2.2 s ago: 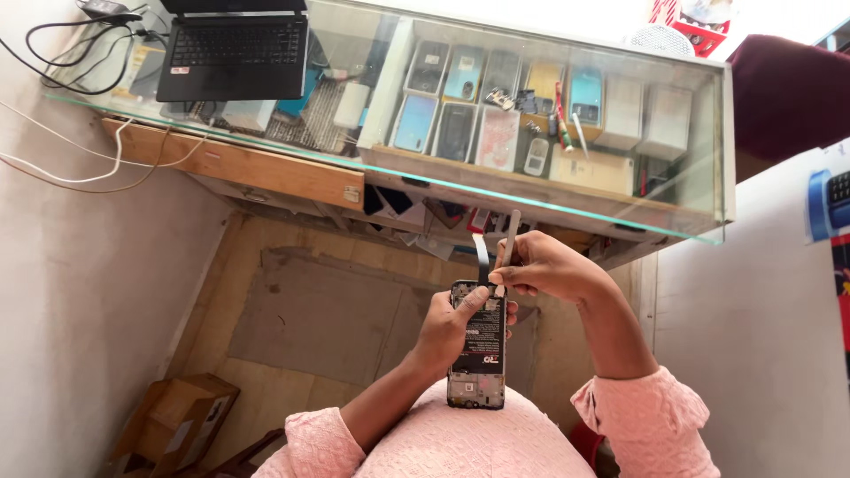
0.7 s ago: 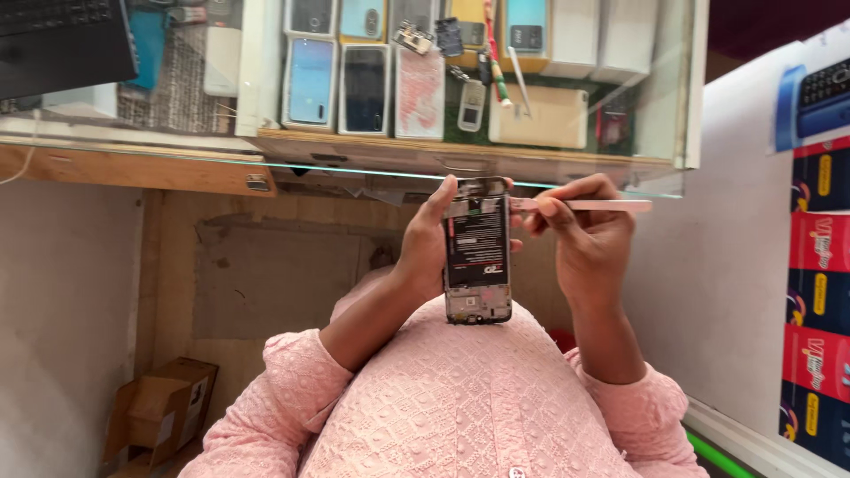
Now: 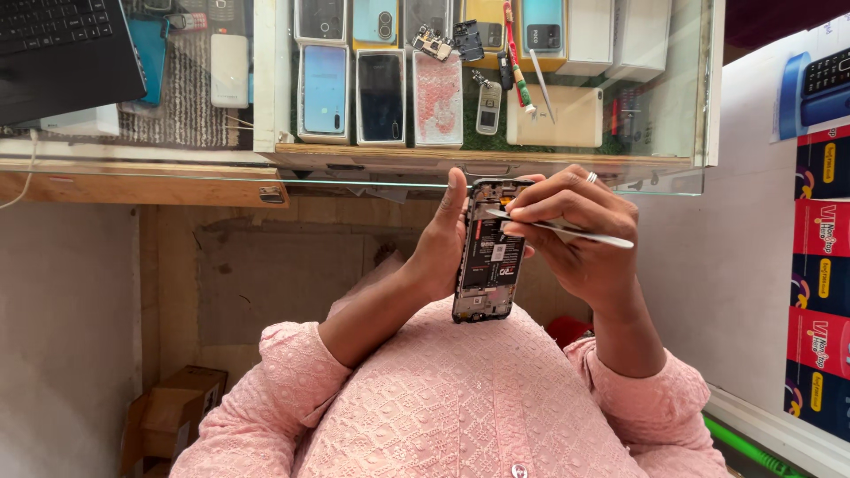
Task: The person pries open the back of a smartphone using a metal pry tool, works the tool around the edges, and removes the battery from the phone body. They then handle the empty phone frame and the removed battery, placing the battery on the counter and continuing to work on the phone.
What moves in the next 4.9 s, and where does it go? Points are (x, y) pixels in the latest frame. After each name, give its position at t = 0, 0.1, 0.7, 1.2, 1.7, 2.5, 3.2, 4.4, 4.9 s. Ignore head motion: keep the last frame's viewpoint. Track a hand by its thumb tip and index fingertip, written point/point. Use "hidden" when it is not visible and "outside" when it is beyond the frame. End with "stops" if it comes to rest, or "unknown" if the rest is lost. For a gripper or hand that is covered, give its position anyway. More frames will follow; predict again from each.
opened smartphone with black battery: (490, 251) (487, 251) (468, 254) (465, 253) (471, 261) (459, 266) (447, 261) (418, 187) (432, 193)
metal pry tool: (560, 228) (553, 222) (499, 200) (502, 146) (478, 137) (497, 166) (458, 150) (476, 324) (579, 272)
left hand: (449, 172)/(529, 187) (447, 176)/(525, 198) (432, 184)/(508, 207) (429, 178)/(503, 197) (435, 184)/(522, 199) (415, 189)/(495, 207) (395, 183)/(484, 196) (290, 164)/(379, 94) (290, 159)/(383, 100)
right hand: (503, 224)/(518, 213) (496, 220)/(511, 206) (464, 204)/(479, 196) (458, 191)/(477, 180) (461, 190)/(474, 175) (452, 201)/(469, 196) (433, 197)/(449, 180) (456, 290)/(437, 265) (541, 266)/(530, 229)

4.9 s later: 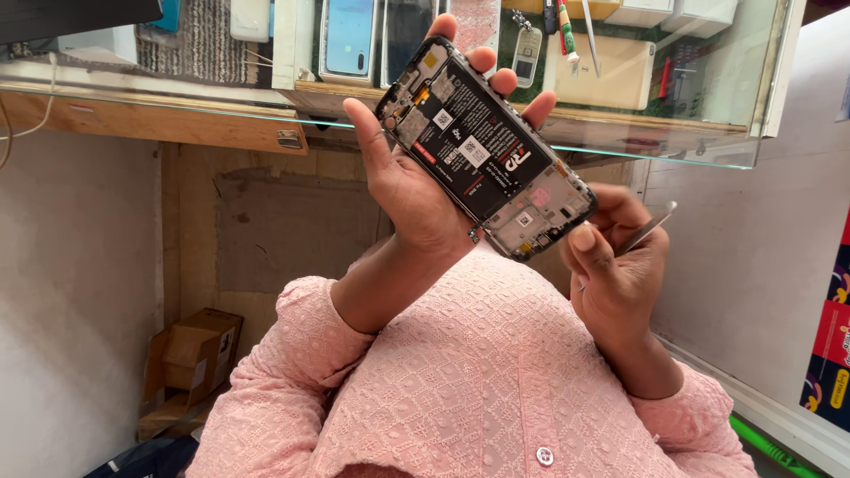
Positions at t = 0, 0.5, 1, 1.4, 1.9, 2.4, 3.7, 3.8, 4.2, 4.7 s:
opened smartphone with black battery: (483, 150) (493, 154) (497, 157) (496, 159) (500, 162) (504, 145) (525, 232) (529, 234) (522, 236) (518, 240)
metal pry tool: (628, 243) (626, 258) (623, 254) (620, 251) (619, 250) (633, 238) (713, 181) (722, 192) (610, 234) (584, 235)
left hand: (342, 105)/(443, 46) (346, 100)/(452, 47) (360, 94)/(464, 45) (364, 95)/(468, 42) (371, 93)/(476, 42) (357, 91)/(473, 33) (493, 146)/(572, 229) (503, 147)/(575, 233) (503, 152)/(570, 236) (517, 163)/(551, 263)
right hand: (589, 234)/(579, 195) (564, 258)/(564, 220) (564, 258)/(564, 216) (566, 259)/(563, 212) (566, 262)/(564, 216) (586, 235)/(569, 206) (694, 183)/(668, 143) (680, 182)/(670, 147) (574, 232)/(569, 219) (561, 240)/(546, 224)

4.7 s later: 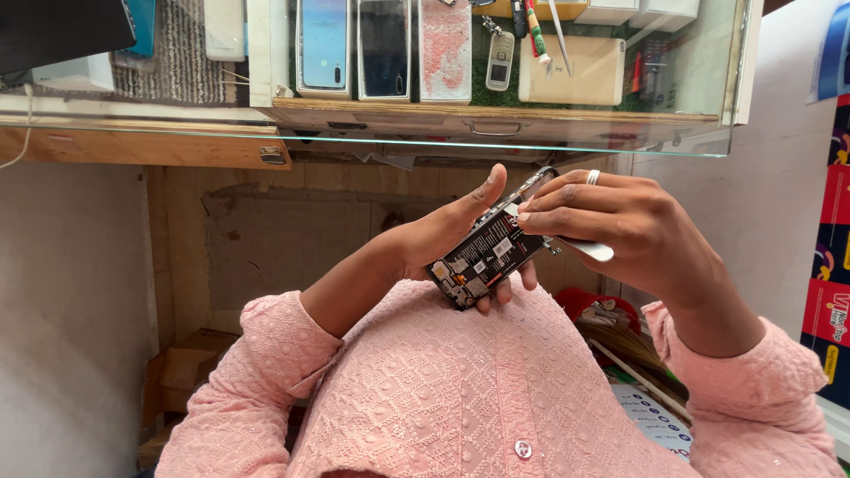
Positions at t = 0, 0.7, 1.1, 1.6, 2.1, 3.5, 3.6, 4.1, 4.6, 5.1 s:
opened smartphone with black battery: (497, 242) (495, 254) (496, 244) (546, 241) (527, 229) (456, 109) (465, 112) (496, 98) (508, 94) (497, 103)
metal pry tool: (560, 232) (541, 201) (552, 231) (613, 157) (606, 162) (621, 156) (631, 155) (640, 162) (627, 171) (614, 152)
left hand: (490, 165)/(532, 262) (487, 172)/(527, 262) (486, 169)/(531, 259) (531, 150)/(578, 258) (501, 139)/(567, 229) (402, 77)/(500, 52) (428, 84)/(504, 52) (473, 73)/(543, 53) (496, 87)/(549, 57) (481, 100)/(533, 71)
right hand: (538, 239)/(521, 223) (520, 221)/(520, 212) (535, 234)/(522, 225) (585, 191)/(586, 181) (571, 187)/(566, 181) (604, 148)/(586, 139) (610, 149)/(591, 137) (605, 146)/(600, 128) (585, 142)/(597, 131) (568, 138)/(568, 126)

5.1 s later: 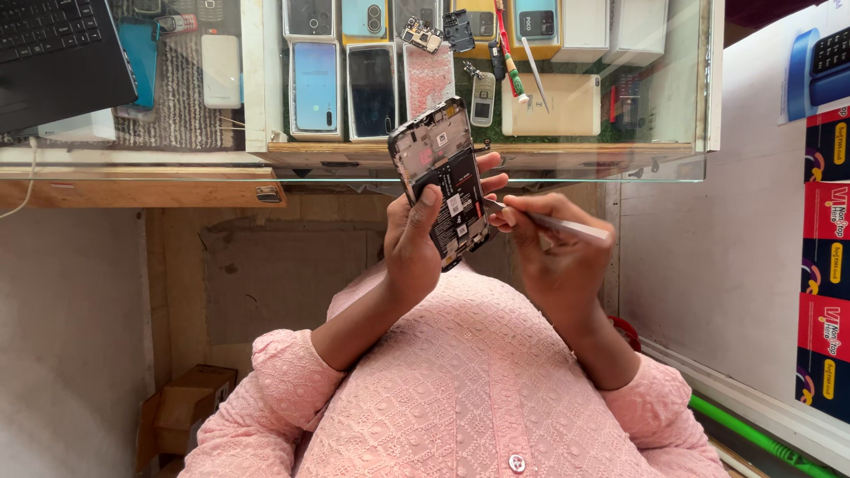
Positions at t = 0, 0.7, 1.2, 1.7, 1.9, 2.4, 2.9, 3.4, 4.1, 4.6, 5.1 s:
metal pry tool: (549, 220) (575, 264) (553, 278) (531, 269) (542, 267) (539, 271) (560, 252) (569, 248) (562, 242) (569, 247) (571, 228)
left hand: (426, 186)/(474, 154) (389, 149)/(471, 139) (410, 166)/(496, 172) (383, 155)/(458, 137) (393, 159)/(465, 144) (399, 162)/(472, 147) (382, 169)/(458, 135) (391, 171)/(468, 142) (380, 214)/(459, 166) (386, 202)/(464, 164) (391, 177)/(462, 136)
right hand: (509, 209)/(509, 197) (538, 251)/(543, 243) (522, 274)/(514, 259) (504, 247)/(498, 243) (519, 256)/(508, 244) (506, 253)/(507, 244) (512, 243)/(516, 231) (548, 238)/(548, 230) (551, 234)/(553, 227) (548, 232)/(552, 228) (554, 217)/(557, 214)

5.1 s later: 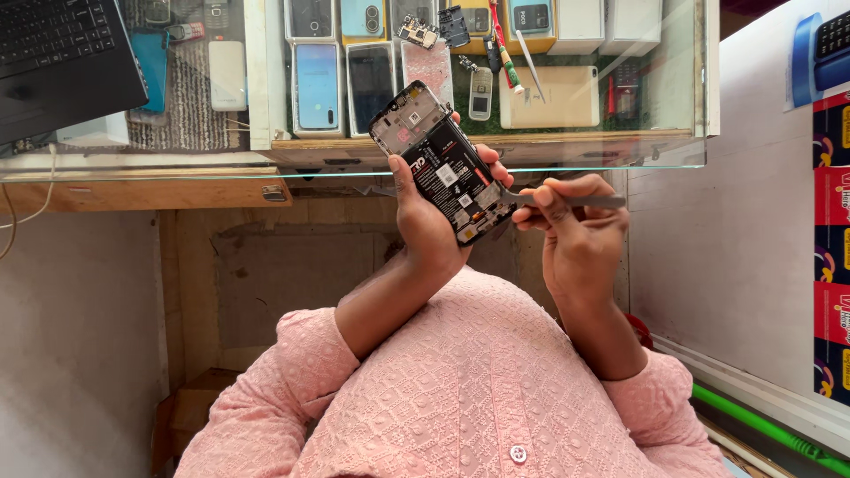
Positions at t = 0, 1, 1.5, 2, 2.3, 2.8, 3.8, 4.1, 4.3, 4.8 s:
opened smartphone with black battery: (442, 163) (449, 165) (451, 165) (435, 163) (440, 161) (450, 158) (454, 159) (454, 159) (462, 165) (458, 172)
metal pry tool: (564, 200) (571, 206) (570, 194) (542, 223) (531, 236) (557, 230) (561, 208) (562, 206) (559, 195) (547, 192)
left hand: (385, 157)/(454, 116) (396, 151)/(471, 122) (408, 156)/(461, 134) (481, 195)/(371, 132) (484, 191)/(372, 122) (495, 183)/(382, 125) (493, 189)/(391, 118) (491, 192)/(393, 117) (501, 201)/(401, 118) (495, 214)/(401, 126)
right hand: (547, 191)/(550, 188) (540, 203)/(546, 200) (547, 190)/(550, 188) (508, 208)/(511, 203) (504, 222)/(507, 220) (529, 211)/(538, 210) (528, 198)/(527, 197) (533, 196)/(529, 195) (532, 189)/(534, 185) (524, 190)/(526, 187)

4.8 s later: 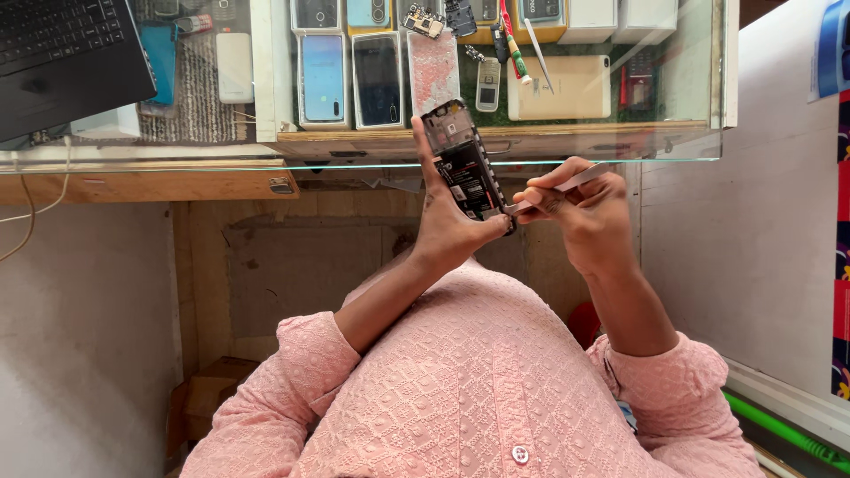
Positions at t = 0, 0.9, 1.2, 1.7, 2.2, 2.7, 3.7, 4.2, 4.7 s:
opened smartphone with black battery: (465, 167) (453, 161) (459, 162) (453, 164) (452, 162) (438, 163) (426, 167) (437, 169) (451, 170)
metal pry tool: (559, 190) (556, 218) (558, 229) (533, 242) (531, 260) (561, 236) (542, 242) (553, 197) (550, 191)
left hand: (503, 213)/(406, 119) (498, 205)/(382, 121) (513, 204)/(388, 124) (504, 204)/(382, 125) (503, 203)/(378, 126) (477, 172)/(405, 127) (461, 164)/(388, 127) (473, 176)/(399, 131) (490, 182)/(424, 131)
right hand: (534, 188)/(536, 185) (520, 204)/(527, 198) (525, 211)/(532, 208) (506, 222)/(506, 219) (511, 223)/(518, 224) (528, 224)/(536, 214) (506, 222)/(505, 210) (522, 200)/(518, 190) (514, 198)/(516, 189)

